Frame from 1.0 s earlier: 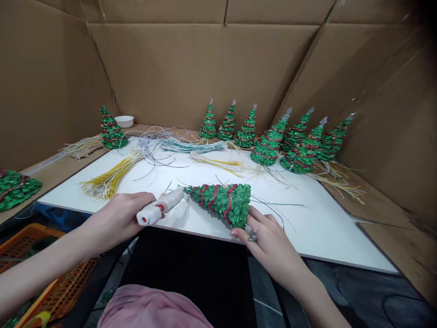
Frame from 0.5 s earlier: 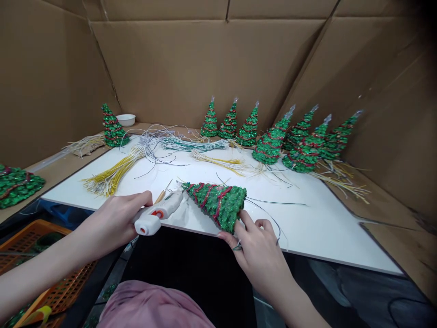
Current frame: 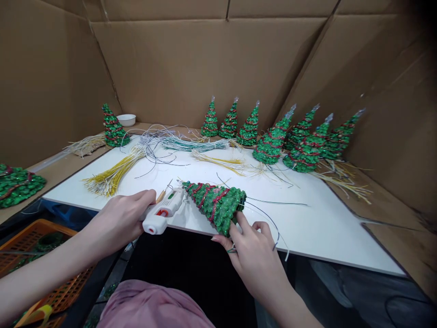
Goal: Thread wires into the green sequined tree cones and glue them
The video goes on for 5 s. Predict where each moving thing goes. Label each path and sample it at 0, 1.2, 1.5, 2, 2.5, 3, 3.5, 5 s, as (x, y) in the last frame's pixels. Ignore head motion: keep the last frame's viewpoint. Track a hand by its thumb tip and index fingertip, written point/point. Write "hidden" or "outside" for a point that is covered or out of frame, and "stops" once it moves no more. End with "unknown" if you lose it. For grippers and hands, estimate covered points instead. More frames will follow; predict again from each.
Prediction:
white hot glue gun: (164, 210) (165, 209) (164, 209) (164, 209) (165, 208) (166, 208) (145, 201) (135, 176)
thin dark wire: (264, 211) (264, 212) (264, 212) (264, 212) (264, 211) (264, 211) (263, 212) (248, 219)
left hand: (148, 210)/(146, 213) (150, 208)/(148, 209) (149, 209)/(148, 210) (150, 209)/(148, 210) (150, 208)/(150, 209) (152, 209)/(152, 209) (148, 206)/(137, 207) (194, 203)/(198, 169)
right hand: (216, 233)/(222, 227) (216, 232)/(222, 229) (215, 231)/(222, 229) (217, 231)/(224, 230) (216, 233)/(224, 229) (216, 232)/(224, 229) (216, 231)/(226, 232) (306, 214)/(275, 232)

